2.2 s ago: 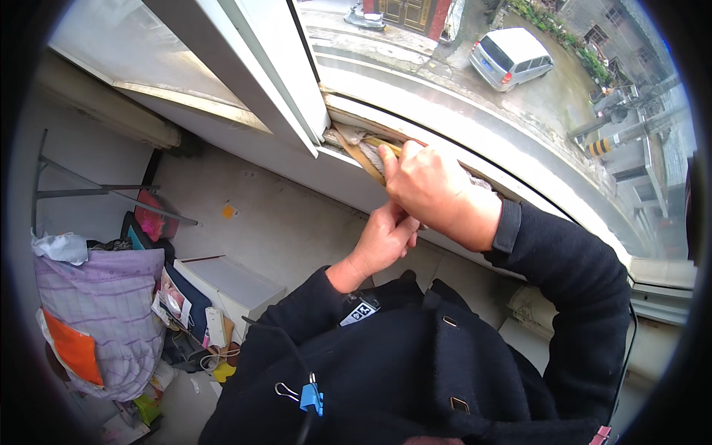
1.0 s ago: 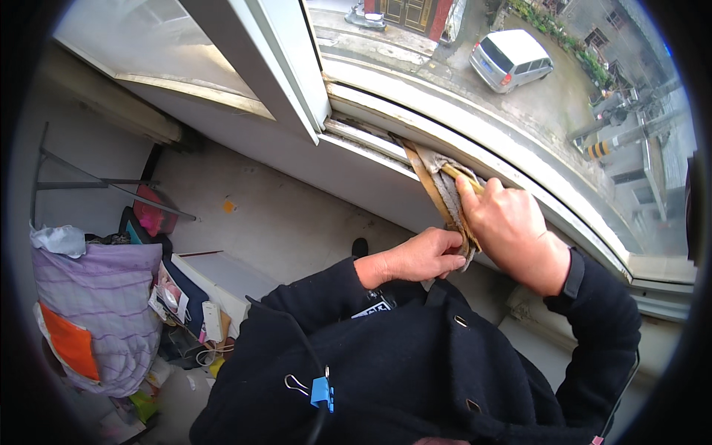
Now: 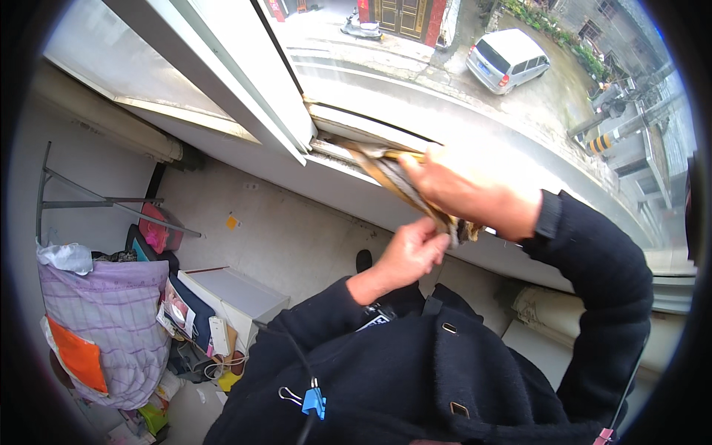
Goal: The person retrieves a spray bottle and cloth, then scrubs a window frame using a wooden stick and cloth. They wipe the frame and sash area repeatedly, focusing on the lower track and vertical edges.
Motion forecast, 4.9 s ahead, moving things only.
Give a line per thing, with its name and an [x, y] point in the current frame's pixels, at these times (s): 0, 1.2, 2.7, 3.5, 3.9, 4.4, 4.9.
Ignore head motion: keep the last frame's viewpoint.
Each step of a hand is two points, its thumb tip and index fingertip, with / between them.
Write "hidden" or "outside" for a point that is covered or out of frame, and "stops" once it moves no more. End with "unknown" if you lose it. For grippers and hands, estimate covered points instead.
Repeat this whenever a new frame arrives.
gray and yellow cloth: [409, 187] [534, 250] [422, 205] [391, 209] [381, 218] [364, 236] [360, 249]
thin wooden stick: [409, 158] [556, 247] [424, 170] [473, 205] [503, 228] [629, 316] [667, 287]
sliding glass window sash: [495, 95] [495, 95] [495, 95] [495, 95] [495, 95] [495, 95] [549, 46]
left hand: [444, 237]/[440, 244] [534, 304]/[530, 300] [438, 255]/[428, 257] [374, 208]/[373, 212] [337, 213]/[344, 203] [318, 216]/[335, 195] [323, 225]/[337, 202]
right hand: [430, 180]/[415, 161] [563, 268]/[555, 243] [482, 211]/[464, 189] [488, 243]/[491, 243] [506, 257]/[515, 263] [614, 298]/[611, 293] [652, 285]/[656, 283]

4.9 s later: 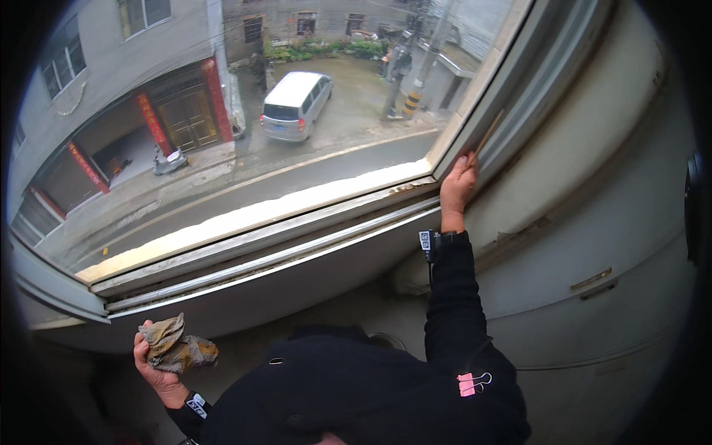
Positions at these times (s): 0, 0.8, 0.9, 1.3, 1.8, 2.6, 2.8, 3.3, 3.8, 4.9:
gray and yellow cloth: [176, 346] [176, 360] [179, 357] [180, 356] [177, 359] [176, 364] [173, 366] [180, 377] [182, 373] [170, 344]
thin wooden stick: [485, 140] [504, 139] [498, 141] [454, 144] [389, 124] [146, 186] [102, 189] [65, 214] [64, 225] [136, 247]
sliding glass window sash: [245, 95] [198, 106] [196, 105] [177, 116] [141, 118] [59, 134] [52, 155] [61, 212] [66, 224] [54, 246]
left hand: [144, 342]/[143, 325] [158, 356]/[158, 349] [159, 352]/[160, 345] [161, 349]/[163, 344] [159, 353]/[161, 348] [160, 364]/[161, 355] [157, 368]/[158, 359] [166, 389]/[165, 378] [169, 384]/[169, 376] [152, 347]/[144, 334]
right hand: [464, 158]/[470, 152] [473, 139]/[474, 139] [470, 144]/[470, 143] [427, 162]/[423, 151] [364, 149]/[355, 148] [154, 200]/[161, 205] [116, 205]/[122, 206] [82, 223]/[92, 224] [82, 240]/[90, 237] [129, 259]/[134, 250]

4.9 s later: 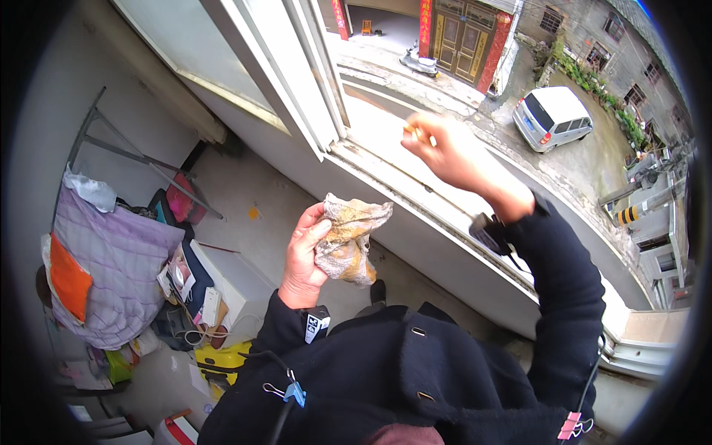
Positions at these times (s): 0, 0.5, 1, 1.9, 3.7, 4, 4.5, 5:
gray and yellow cloth: [349, 238] [350, 217] [352, 223] [352, 263] [317, 214] [336, 131] outside hidden
thin wooden stick: [418, 133] [450, 191] [395, 194] [498, 116] outside outside hidden hidden
left hand: [325, 222]/[329, 203] [326, 201]/[331, 180] [309, 205]/[312, 185] [223, 290]/[207, 278] [329, 238]/[312, 171] [336, 117]/[327, 62] unknown
right hand: [400, 136]/[408, 131] [449, 249]/[438, 251] [386, 246]/[382, 239] [463, 169]/[452, 161] [296, 75]/[310, 98] outside unknown

